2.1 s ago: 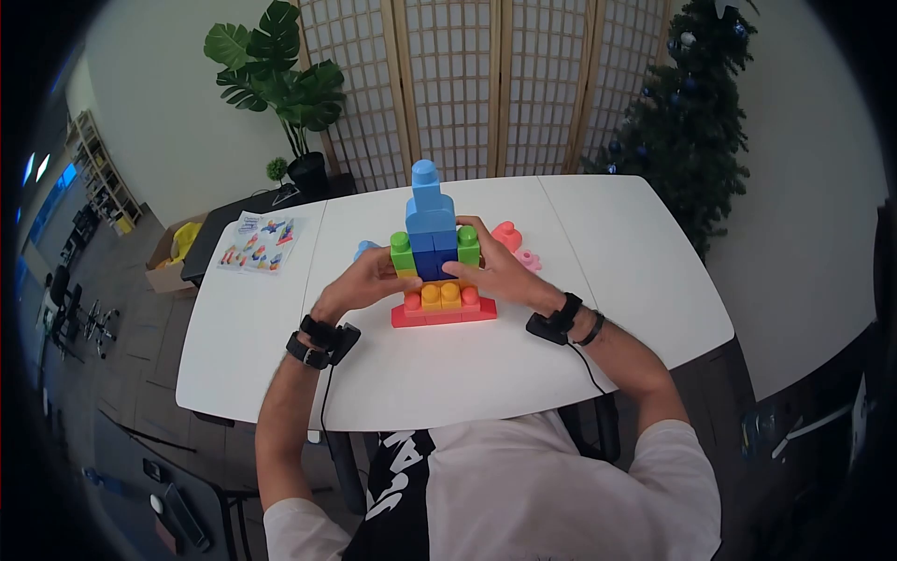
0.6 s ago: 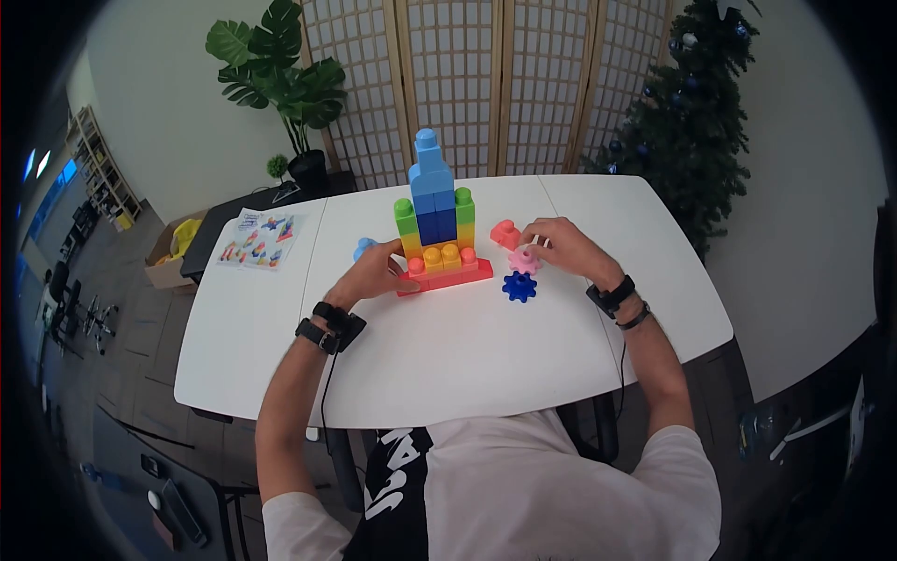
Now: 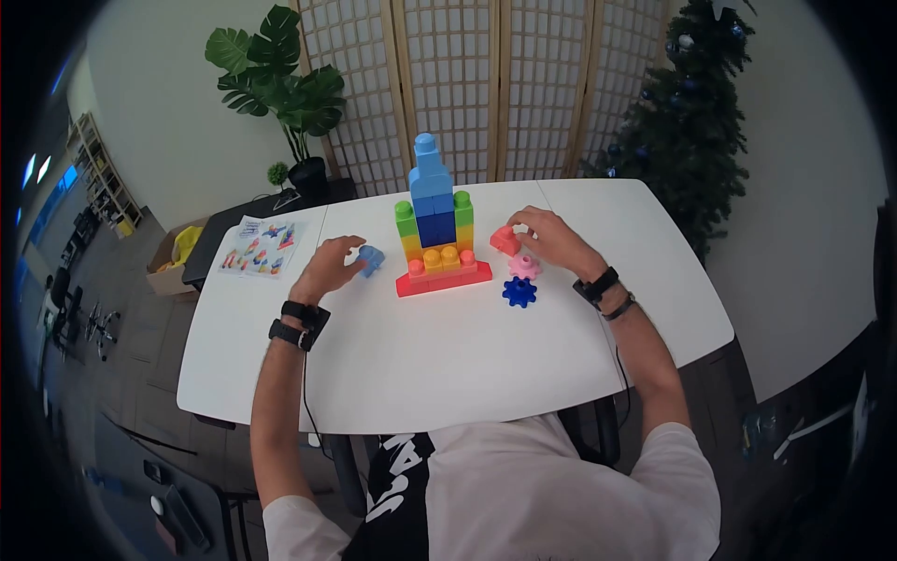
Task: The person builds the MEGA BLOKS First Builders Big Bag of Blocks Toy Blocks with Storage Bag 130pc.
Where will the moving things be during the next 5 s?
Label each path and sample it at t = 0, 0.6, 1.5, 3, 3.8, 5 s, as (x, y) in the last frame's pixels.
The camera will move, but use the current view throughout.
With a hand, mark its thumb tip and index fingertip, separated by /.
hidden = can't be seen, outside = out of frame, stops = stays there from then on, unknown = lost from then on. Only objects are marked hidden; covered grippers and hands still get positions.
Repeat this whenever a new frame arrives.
light blue block with peg: (370, 259) (380, 240) (424, 255) stops
coral block with peg: (505, 240) (504, 240) (471, 239) (457, 246) (458, 235) (460, 238)
dark blue gear: (520, 292) (520, 292) (520, 292) (520, 292) (454, 266) (441, 264)
pink gear: (524, 265) (524, 265) (524, 265) (524, 265) (524, 265) (506, 262)
left hand: (361, 259)/(364, 237) (370, 237)/(375, 217) (418, 247)/(423, 240) (405, 296)/(395, 259) (441, 297)/(429, 259) (434, 295)/(427, 257)
right hand: (521, 233)/(513, 225) (507, 229)/(510, 225) (479, 231)/(482, 223) (531, 274)/(523, 270) (461, 281)/(468, 266) (513, 258)/(509, 252)

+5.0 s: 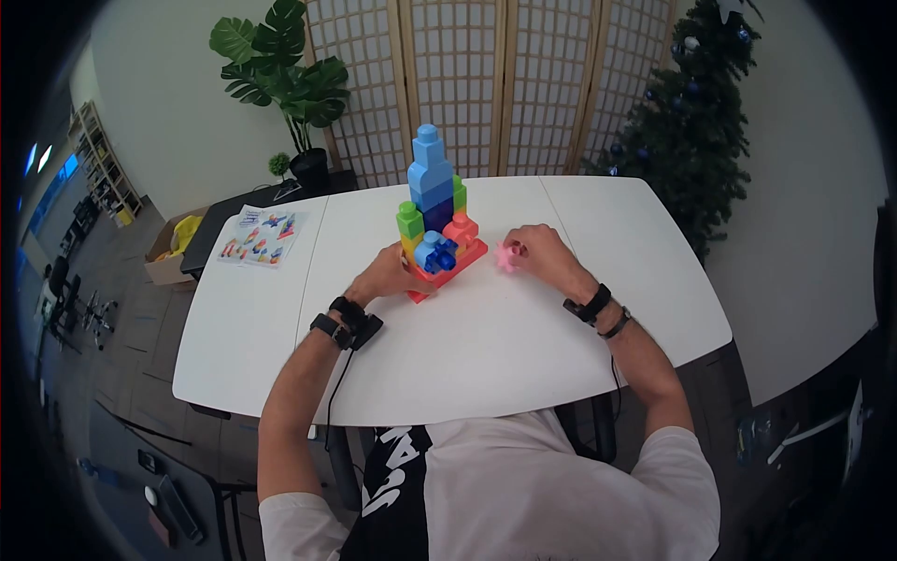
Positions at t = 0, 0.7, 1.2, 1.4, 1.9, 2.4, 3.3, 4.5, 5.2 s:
light blue block with peg: (428, 250) (426, 249) (427, 248) (428, 248) (419, 239) stops
dark blue gear: (442, 257) (440, 255) (441, 256) (441, 255) (427, 249) stops
pink gear: (507, 257) (469, 240) (471, 240) (468, 239) (461, 241) stops
left hand: (434, 288)/(428, 250) (433, 289)/(427, 252) (433, 289)/(428, 252) (434, 289)/(429, 252) (420, 279)/(421, 233) (417, 275)/(423, 235) (413, 278)/(413, 245) (423, 179)/(411, 151) (406, 278)/(407, 253)
right hand: (514, 252)/(510, 247) (475, 251)/(479, 242) (474, 251)/(472, 237) (471, 248)/(468, 233) (495, 215)/(504, 229) (460, 269)/(454, 227) (474, 271)/(470, 239) stops

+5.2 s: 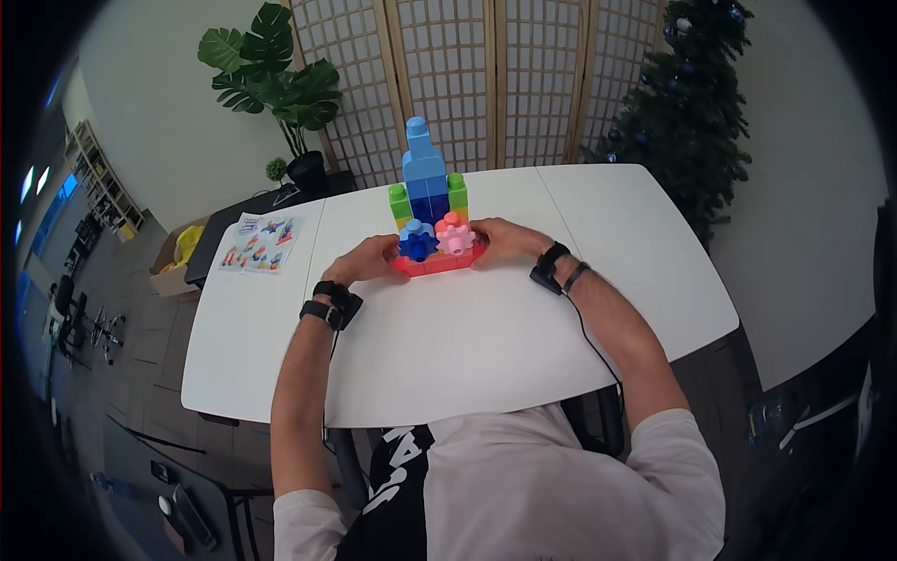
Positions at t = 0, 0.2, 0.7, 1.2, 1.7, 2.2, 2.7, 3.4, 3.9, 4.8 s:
left hand: (404, 276)/(404, 251) (406, 278)/(402, 254) (406, 278)/(398, 257) (407, 279)/(399, 256) (416, 271)/(415, 222) (409, 262)/(393, 185) (426, 261)/(409, 196) (427, 262)/(411, 197) (413, 262)/(401, 195) (152, 322)/(121, 235)
right hand: (476, 263)/(466, 237) (476, 265)/(468, 240) (475, 265)/(468, 241) (474, 265)/(465, 241) (474, 267)/(456, 226) (473, 237)/(457, 179) (458, 254)/(450, 180) (456, 253)/(451, 184) (461, 249)/(454, 181) (558, 183)/(556, 158)

